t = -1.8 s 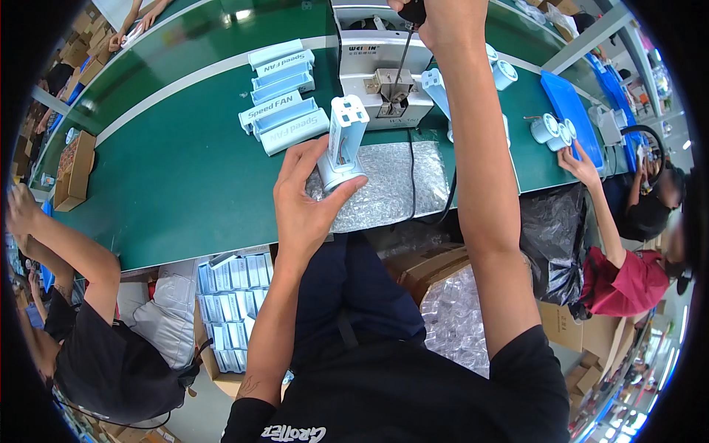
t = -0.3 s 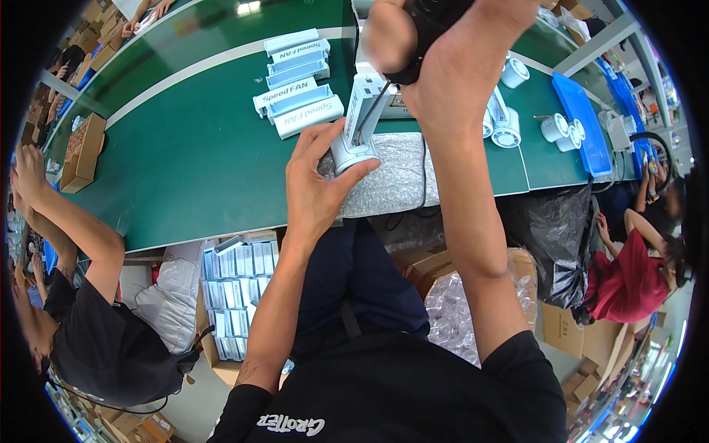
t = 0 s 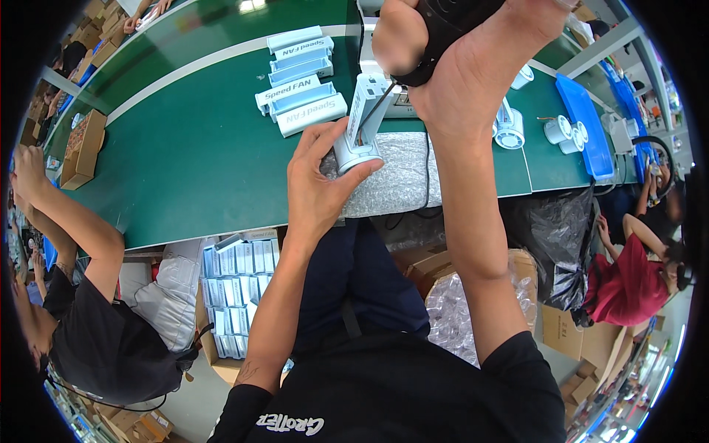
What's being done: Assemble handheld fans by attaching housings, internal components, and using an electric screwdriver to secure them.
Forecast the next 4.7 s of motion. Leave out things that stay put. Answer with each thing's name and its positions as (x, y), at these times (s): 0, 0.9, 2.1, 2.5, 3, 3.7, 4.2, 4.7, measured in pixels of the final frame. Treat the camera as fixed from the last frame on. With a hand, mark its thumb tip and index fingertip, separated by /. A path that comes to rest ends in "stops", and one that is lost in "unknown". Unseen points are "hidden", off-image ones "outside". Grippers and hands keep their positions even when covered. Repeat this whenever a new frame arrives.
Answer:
black electric screwdriver: (441, 28) (449, 30) (537, 47) (538, 45) (521, 52) (451, 35) (437, 36) (425, 31)
left hand: (377, 165)/(349, 121) (378, 166)/(353, 123) (362, 167)/(360, 153) (369, 172)/(363, 158) (369, 175)/(354, 161) (366, 169)/(336, 148) stops

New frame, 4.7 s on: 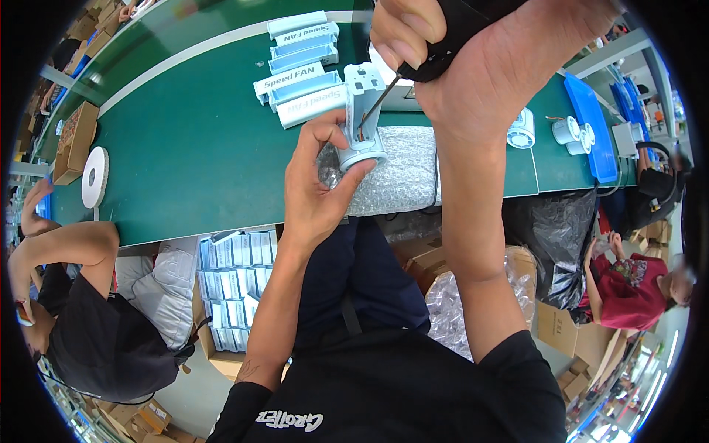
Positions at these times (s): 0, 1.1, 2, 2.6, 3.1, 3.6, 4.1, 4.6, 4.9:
black electric screwdriver: (460, 24) (555, 42) (535, 79) (591, 174) (647, 187) (641, 155) (613, 122) (615, 154) (619, 165)
light blue handheld fan body: (362, 116) (389, 120) (290, 108) (265, 90) stops
left hand: (371, 165)/(343, 146) (379, 164)/(358, 116) (301, 134)/(264, 106) (225, 154)/(188, 149) (347, 263)/(355, 244) (328, 263)/(327, 261) (325, 264)/(325, 260) (318, 259)/(321, 254) (314, 259)/(320, 253)
right hand: (616, 23)/outside (595, 66)/(532, 35) (601, 79)/(533, 52) (665, 245)/(612, 200) (650, 253)/(603, 153) (627, 220)/(572, 171) (613, 203)/(546, 147) (614, 225)/(541, 146) (613, 229)/(549, 157)

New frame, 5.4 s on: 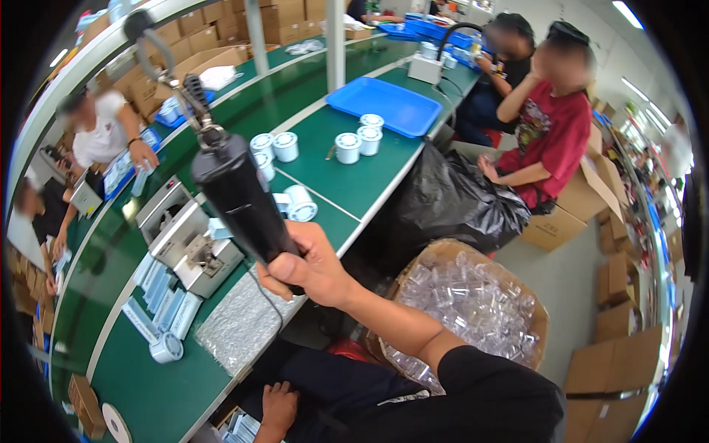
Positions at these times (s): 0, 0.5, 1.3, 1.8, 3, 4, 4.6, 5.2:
black electric screwdriver: (246, 205) (251, 198) (258, 276) (258, 263) (285, 243) (300, 258) (268, 203) (197, 94)
left hand: (296, 402)/(297, 399) (282, 403)/(284, 401) (293, 383)/(285, 376) (326, 380)/(309, 367) (300, 350)/(293, 344) (302, 352)/(304, 356) (290, 352)/(278, 341) (299, 356)/(294, 346)
right hand: (274, 261)/(252, 259) (293, 265)/(267, 264) (342, 173)/(255, 221) (330, 200)/(270, 222) (279, 309)/(283, 298) (287, 332)/(280, 309) (285, 269)/(281, 240) (180, 121)/(184, 80)

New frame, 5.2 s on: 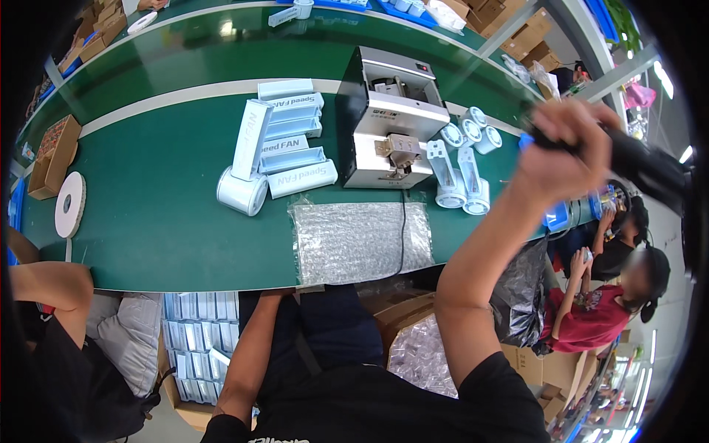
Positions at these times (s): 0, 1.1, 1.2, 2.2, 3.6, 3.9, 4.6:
black electric screwdriver: (626, 157) (534, 183) (535, 179) (368, 70) (543, 120) (496, 95) (521, 127)
light blue handheld fan body: (247, 158) (193, 172) (177, 171) (200, 145) (200, 145) hidden hidden
light blue handheld fan body: (473, 182) (473, 182) (473, 182) (535, 293) (333, 217) (338, 196) (343, 191)
left hand: (300, 278)/(302, 266) (231, 210)/(200, 178) (210, 204)/(178, 177) (369, 313)/(366, 250) (351, 242)/(339, 197) (354, 231)/(338, 188) (358, 230)/(340, 184)
right hand: (585, 118)/(599, 99) (563, 208)/(507, 157) (557, 203)/(504, 154) (506, 302)/(502, 262) (603, 146)/(516, 97) (597, 97)/(512, 77) (612, 134)/(494, 104)

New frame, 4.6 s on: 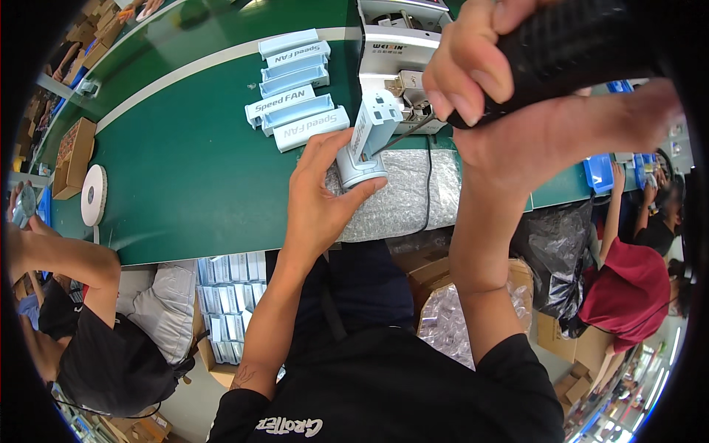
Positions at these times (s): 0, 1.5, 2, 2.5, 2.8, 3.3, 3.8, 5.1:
black electric screwdriver: (559, 53) (546, 13) (596, 59) (530, 41) (512, 41) (542, 40) (527, 29) (474, 42)

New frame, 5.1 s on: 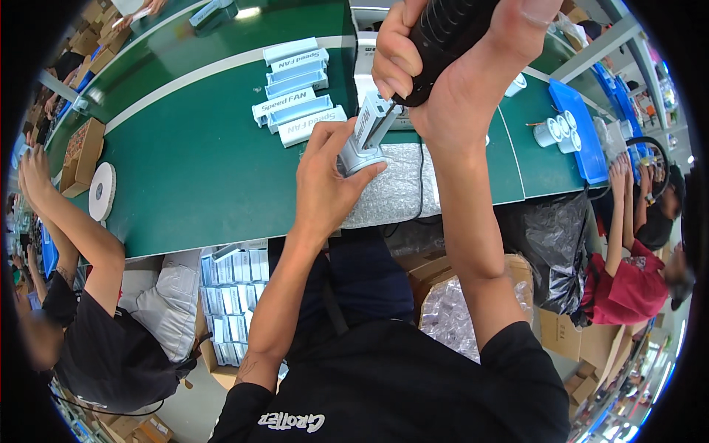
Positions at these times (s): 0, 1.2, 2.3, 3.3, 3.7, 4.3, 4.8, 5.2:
black electric screwdriver: (445, 39) (434, 34) (472, 34) (448, 39) (408, 38) (561, 27) (535, 35) (484, 36)
light blue handheld fan body: (368, 135) (184, 134) stops
light blue handheld fan body: hidden (376, 175) (351, 129) (351, 130) (352, 127) (341, 121) (354, 126) (357, 127)
left hand: (375, 169)/(354, 122) (397, 207)/(378, 154) (365, 169)/(338, 128) (367, 168)/(340, 129) (369, 164)/(343, 124) (363, 158)/(334, 125) (365, 164)/(340, 129) (366, 164)/(342, 128)
right hand: (576, 21)/(416, 22) (419, 210)/(424, 122) outside outside outside unknown

